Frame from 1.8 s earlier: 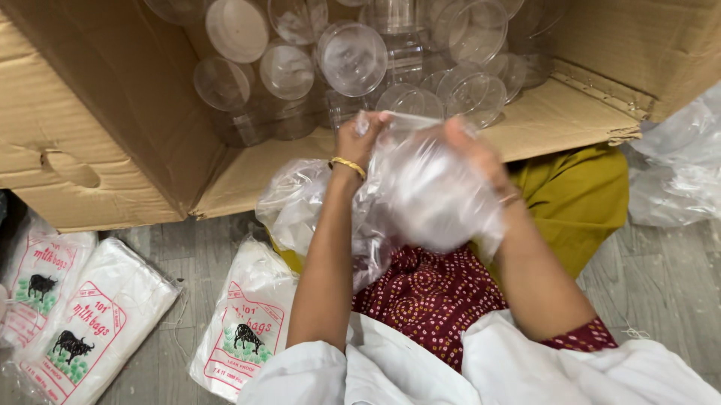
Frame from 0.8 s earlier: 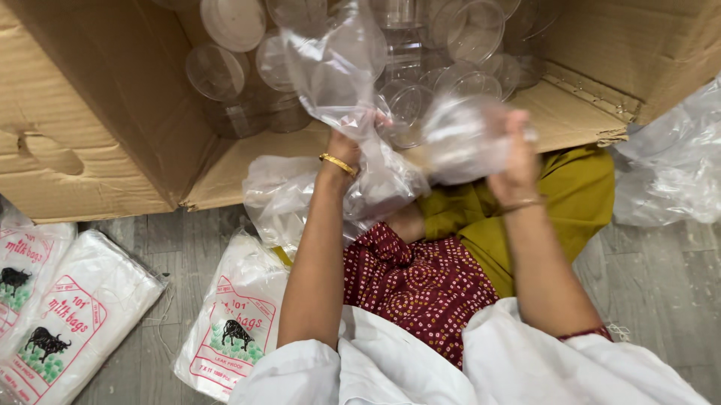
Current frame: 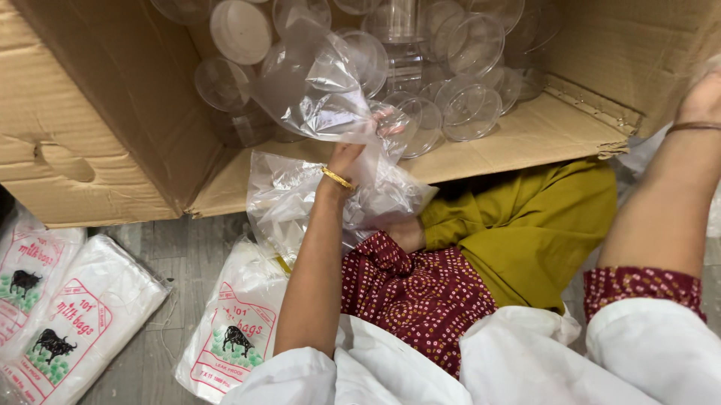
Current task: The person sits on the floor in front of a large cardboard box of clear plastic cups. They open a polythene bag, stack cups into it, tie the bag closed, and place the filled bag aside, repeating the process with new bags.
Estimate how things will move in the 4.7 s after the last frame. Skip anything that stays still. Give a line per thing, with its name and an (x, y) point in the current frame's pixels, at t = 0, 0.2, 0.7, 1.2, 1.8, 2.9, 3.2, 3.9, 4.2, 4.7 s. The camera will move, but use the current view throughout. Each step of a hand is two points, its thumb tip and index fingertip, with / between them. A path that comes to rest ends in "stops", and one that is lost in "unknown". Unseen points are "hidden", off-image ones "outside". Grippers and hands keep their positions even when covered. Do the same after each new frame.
bunch of clear polythene bags: (332, 202) (330, 202) (323, 209) (327, 196) (300, 214) (303, 206) (309, 211) (303, 211) (306, 214) (322, 221)
clear polythene bag: (315, 88) (321, 90) (339, 127) (462, 267) (387, 198) (416, 180) (415, 181) (405, 176) (410, 176) (421, 161)
clear plastic cup: (408, 124) (408, 124) (408, 124) (408, 124) (408, 124) (408, 124) (408, 124) (404, 136) (408, 140) (414, 135)
left hand: (367, 133)/(385, 117) (372, 122)/(390, 108) (367, 124)/(383, 127) (369, 116)/(381, 109) (390, 130)/(392, 120) (383, 119)/(371, 123) (375, 121)/(377, 105) (370, 117)/(376, 122) (369, 121)/(380, 129) (372, 120)/(370, 134)
right hand: outside/(713, 13) (713, 52)/(719, 43) (373, 168)/(373, 146) (557, 226)/(532, 233) (404, 134)/(407, 130) (458, 108)/(461, 108) (446, 118)/(435, 102) (435, 117)/(425, 120) (437, 113)/(421, 118) (428, 126)/(420, 119)

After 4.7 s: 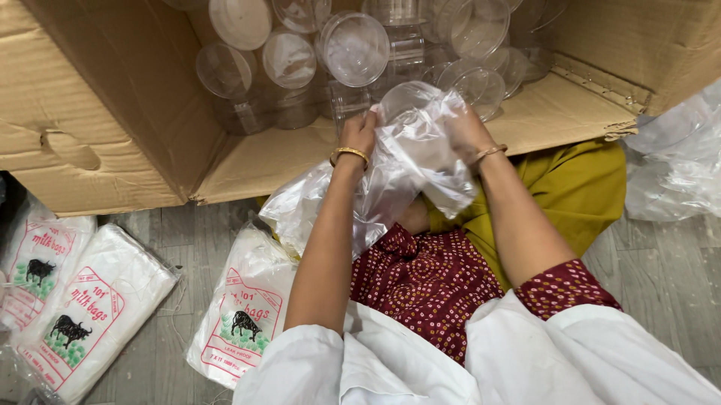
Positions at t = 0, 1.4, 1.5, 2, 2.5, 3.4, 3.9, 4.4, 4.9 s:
bunch of clear polythene bags: (327, 208) (354, 185) (355, 185) (346, 196) (341, 197) (341, 214) (307, 208) (301, 201) (339, 228)
clear polythene bag: hidden hidden hidden (393, 171) (390, 175) (361, 154) (376, 167) (403, 175) (420, 175)
clear plastic cup: (356, 51) (356, 51) (356, 51) (356, 51) (356, 51) (356, 51) (356, 51) (402, 139) (418, 149)
left hand: (376, 105)/(373, 120) (371, 95)/(388, 101) (367, 93)/(388, 100) (371, 92)/(388, 105) (389, 112)/(391, 112) (344, 118)/(331, 130) (345, 98)/(344, 101) (387, 100)/(395, 97) (386, 122)/(387, 135)

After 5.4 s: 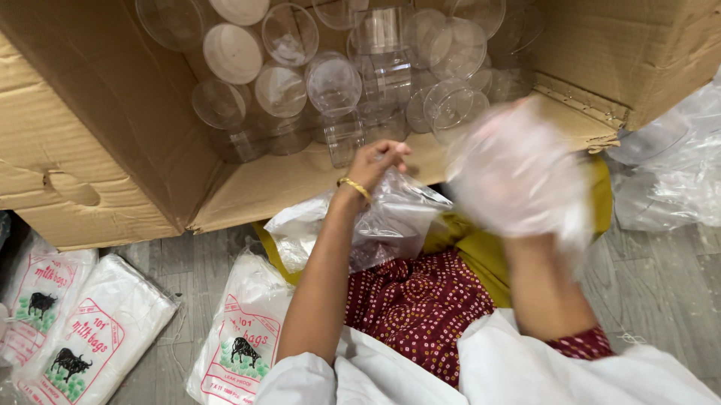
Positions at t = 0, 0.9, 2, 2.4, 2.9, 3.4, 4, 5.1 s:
bunch of clear polythene bags: (360, 223) (368, 214) (340, 223) (337, 220) (352, 209) (360, 233) (349, 215) (391, 185)
clear polythene bag: hidden hidden (400, 201) (413, 182) (451, 160) (448, 187) (462, 203) hidden
clear plastic cup: (457, 110) (457, 110) (457, 110) (457, 110) (442, 118) (456, 171) (461, 195) hidden
left hand: (399, 145)/(404, 151) (370, 129)/(391, 140) (394, 139)/(397, 142) (389, 118)/(394, 134) (416, 112)/(414, 109) (406, 163)/(407, 176) (444, 123)/(440, 129) (378, 123)/(400, 128)
right hand: (527, 132)/(503, 118) (591, 61)/(559, 58) (419, 149)/(415, 147) (481, 126)/(475, 135) (480, 109)/(469, 105) (479, 151)/(470, 155) (514, 137)/(489, 150) (459, 108)/(446, 103)

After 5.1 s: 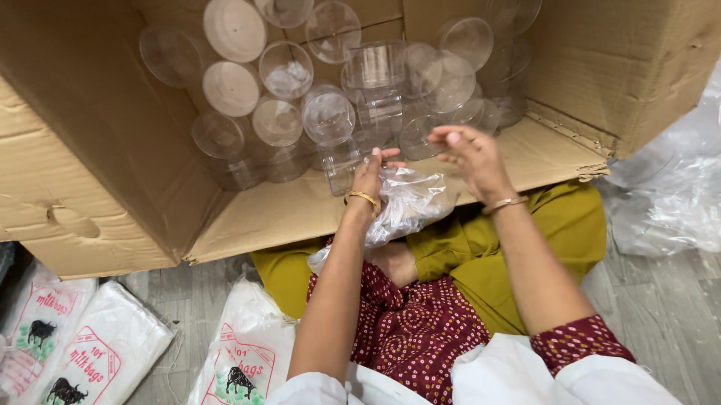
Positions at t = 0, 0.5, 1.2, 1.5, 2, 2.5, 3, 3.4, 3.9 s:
clear polythene bag: hidden (404, 186) (397, 195) (372, 207) (385, 218) (396, 201) (396, 198) (439, 159) (345, 189)
clear plastic cup: (341, 166) (341, 166) (341, 166) (357, 170) (381, 175) (432, 204) (418, 197) (441, 176) (379, 221)
clear polythene bag: hidden hidden hidden hidden hidden (359, 282) (347, 267) (359, 275) (355, 281)
left hand: (375, 148)/(397, 152) (384, 152)/(393, 149) (364, 149)/(367, 161) (346, 162)/(334, 171) (357, 153)/(351, 139) (401, 192)/(400, 187) (393, 181)/(392, 176) (393, 157)/(396, 140) (404, 131)/(396, 128)
right hand: (452, 134)/(440, 130) (421, 174)/(419, 171) (438, 151)/(433, 171) (425, 138)/(422, 134) (407, 144)/(407, 142) (453, 181)/(451, 172) (440, 156)/(439, 150) (448, 149)/(428, 154) (485, 170)/(425, 166)

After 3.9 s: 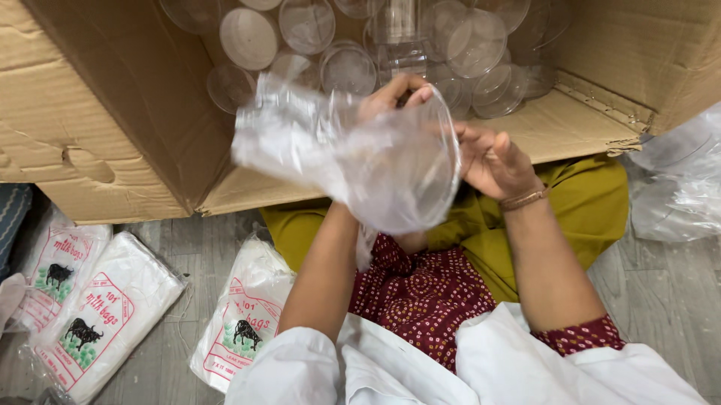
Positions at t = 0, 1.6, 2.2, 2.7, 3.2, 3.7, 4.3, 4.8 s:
clear polythene bag: (365, 245) (369, 192) (371, 189) (397, 163) (430, 128) (408, 152) (433, 110) (439, 164)
clear plastic cup: (403, 58) (403, 58) (403, 58) (403, 58) (409, 84) (414, 134) (431, 146) (434, 161)
left hand: (427, 94)/(419, 90) (383, 114)/(392, 115) (383, 117)/(399, 119) (381, 109)/(379, 120) (387, 102)/(387, 90) (405, 134)/(395, 120) (398, 142)/(395, 143) (391, 115)/(401, 115)
right hand: (508, 139)/(444, 133) outside (419, 134)/(415, 131) (439, 125)/(436, 139) (441, 69)/(433, 74) (449, 112)/(442, 111) (446, 145)/(451, 133) (435, 132)/(429, 137)

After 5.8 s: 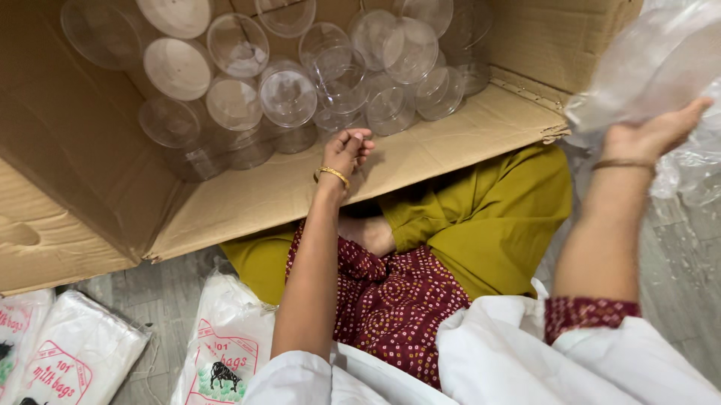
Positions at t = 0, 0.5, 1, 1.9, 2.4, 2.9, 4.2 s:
pile of bagged plastic cups: (682, 152) (682, 152) (720, 82) outside (700, 72) outside hidden
left hand: (361, 133)/(369, 132) (356, 134)/(365, 133) (491, 169)/(484, 103) (551, 166)/(546, 88) (568, 152)/(557, 83) (564, 157)/(558, 91) (297, 233)/(304, 185)
right hand: outside/(698, 57) (637, 148)/(670, 136) (569, 185)/(659, 184) (568, 40)/(577, 39) (709, 207)/outside (668, 50)/(651, 61) (342, 111)/(330, 77)

